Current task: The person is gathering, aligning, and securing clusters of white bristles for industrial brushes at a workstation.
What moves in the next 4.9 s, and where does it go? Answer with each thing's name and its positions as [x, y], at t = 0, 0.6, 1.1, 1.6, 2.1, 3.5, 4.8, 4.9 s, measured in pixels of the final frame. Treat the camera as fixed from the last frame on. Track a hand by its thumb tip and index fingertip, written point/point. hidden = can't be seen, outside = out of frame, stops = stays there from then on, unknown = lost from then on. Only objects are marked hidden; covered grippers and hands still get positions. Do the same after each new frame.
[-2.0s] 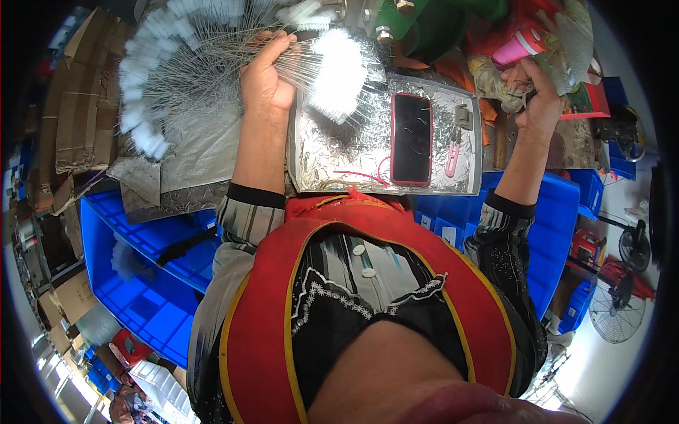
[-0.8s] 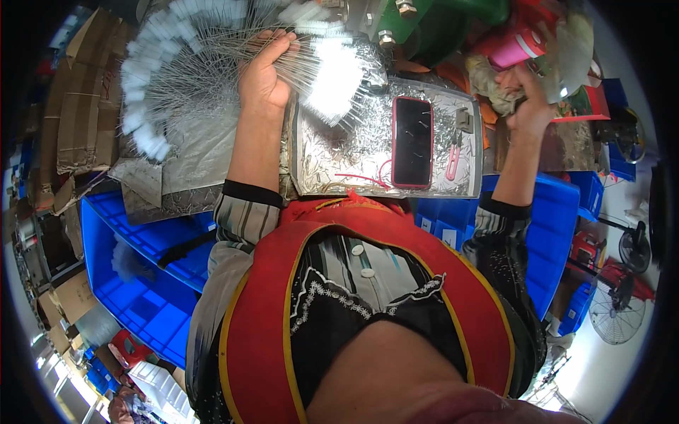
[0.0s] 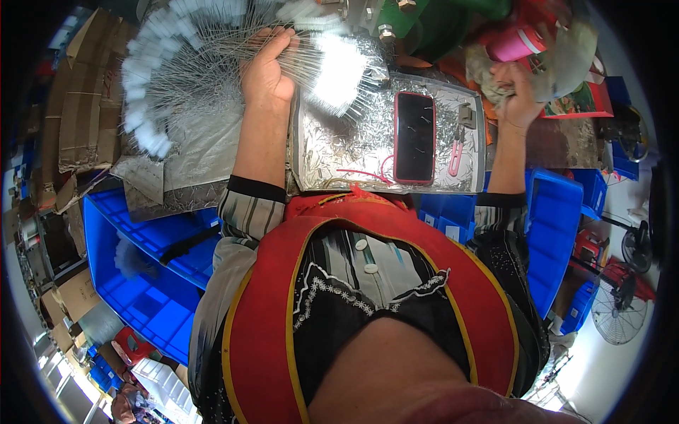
right hand: [514, 62]/[508, 72] [508, 62]/[502, 70] [529, 54]/[525, 67] [526, 55]/[524, 71] [524, 52]/[524, 68] [501, 67]/[499, 73] [504, 63]/[498, 68] [515, 62]/[509, 72]

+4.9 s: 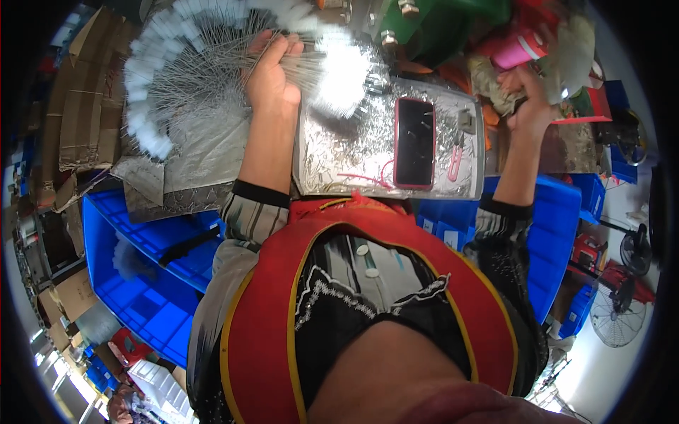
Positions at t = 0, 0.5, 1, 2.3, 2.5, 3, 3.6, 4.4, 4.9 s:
left hand: [285, 39]/[270, 35] [285, 36]/[270, 34] [296, 33]/[282, 28] [294, 25]/[284, 25] [302, 37]/[298, 35] [288, 39]/[285, 36] [289, 37]/[284, 35] [292, 34]/[287, 30] [282, 37]/[278, 33]
right hand: [520, 66]/[515, 76] [533, 58]/[533, 74] [523, 66]/[518, 74] [521, 66]/[513, 70] [531, 59]/[530, 76] [533, 58]/[531, 76] [536, 56]/[536, 69] [534, 59]/[533, 75] [532, 58]/[532, 77]

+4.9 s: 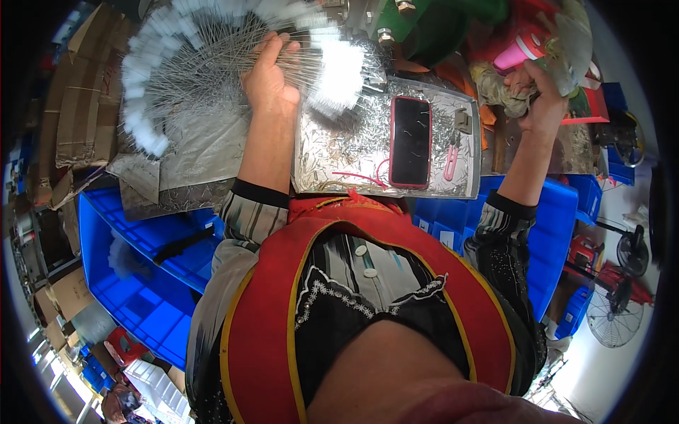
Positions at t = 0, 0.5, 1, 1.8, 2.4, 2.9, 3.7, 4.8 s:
left hand: [279, 39]/[275, 35] [284, 37]/[280, 31] [285, 36]/[282, 31] [282, 36]/[272, 34] [285, 30]/[276, 28] [296, 41]/[292, 34] [292, 40]/[276, 28] [286, 40]/[273, 31]

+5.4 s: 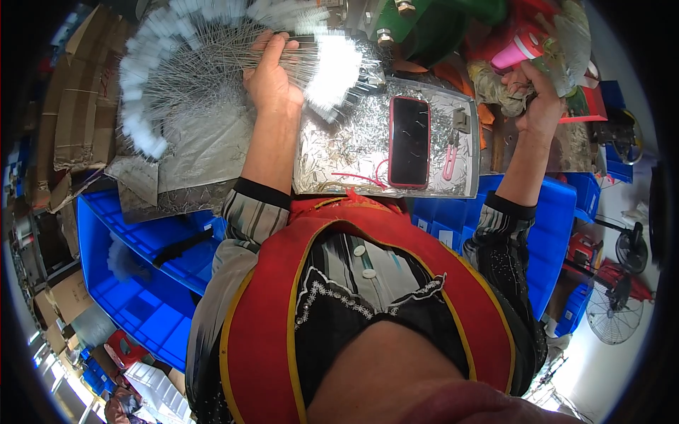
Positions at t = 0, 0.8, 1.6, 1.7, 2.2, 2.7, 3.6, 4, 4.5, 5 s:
left hand: [281, 37]/[270, 32] [279, 40]/[271, 36] [291, 38]/[282, 33] [301, 42]/[291, 33] [286, 45]/[274, 41] [285, 43]/[272, 40] [287, 39]/[273, 37] [286, 38]/[273, 35] [291, 39]/[281, 35] [291, 40]/[280, 36]
right hand: [527, 63]/[529, 82] [534, 59]/[536, 76] [516, 67]/[512, 76] [526, 65]/[525, 81] [526, 63]/[526, 83] [536, 61]/[531, 70] [535, 59]/[535, 75] [534, 60]/[531, 69] [526, 61]/[527, 80] [535, 58]/[536, 73]

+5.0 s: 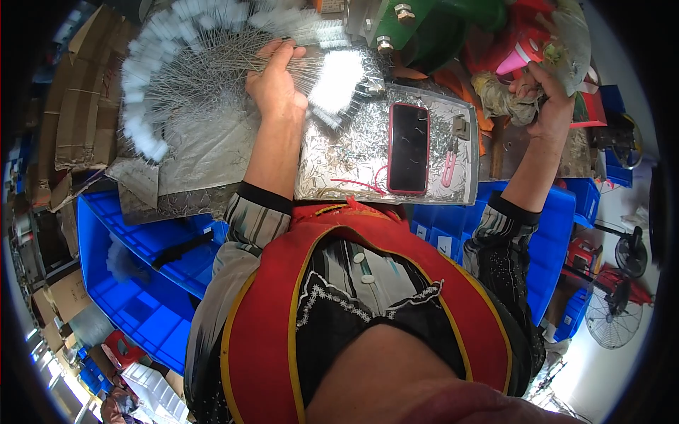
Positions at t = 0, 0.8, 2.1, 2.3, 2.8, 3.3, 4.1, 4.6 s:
cloth-wrapped press lever handle: [509, 96] [481, 88] [504, 95] [504, 95] [500, 94] [506, 97] [499, 95] [506, 96]
left hand: [292, 46]/[282, 42] [302, 54]/[296, 47] [303, 51]/[287, 31] [301, 53]/[287, 42] [299, 48]/[288, 42] [301, 47]/[288, 38] [291, 54]/[279, 44] [294, 51]/[281, 42]
right hand: [535, 65]/[536, 80] [501, 78]/[496, 88] [529, 71]/[529, 90] [529, 70]/[529, 90] [526, 73]/[523, 91] [530, 72]/[527, 82] [526, 71]/[523, 90] [535, 76]/[527, 83]

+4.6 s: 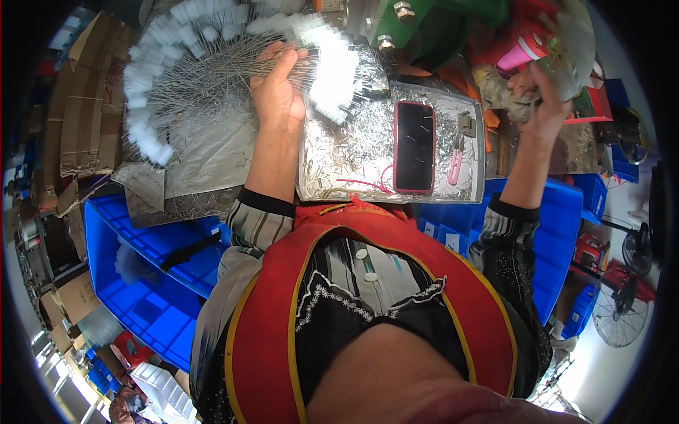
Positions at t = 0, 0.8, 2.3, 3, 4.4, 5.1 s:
cloth-wrapped press lever handle: [508, 91] [486, 86] [503, 90] [501, 89] [508, 92] [507, 91]
right hand: [537, 70]/[529, 78] [508, 73]/[504, 81] [528, 64]/[525, 80] [525, 67]/[522, 79] [533, 63]/[533, 80] [531, 65]/[529, 78]

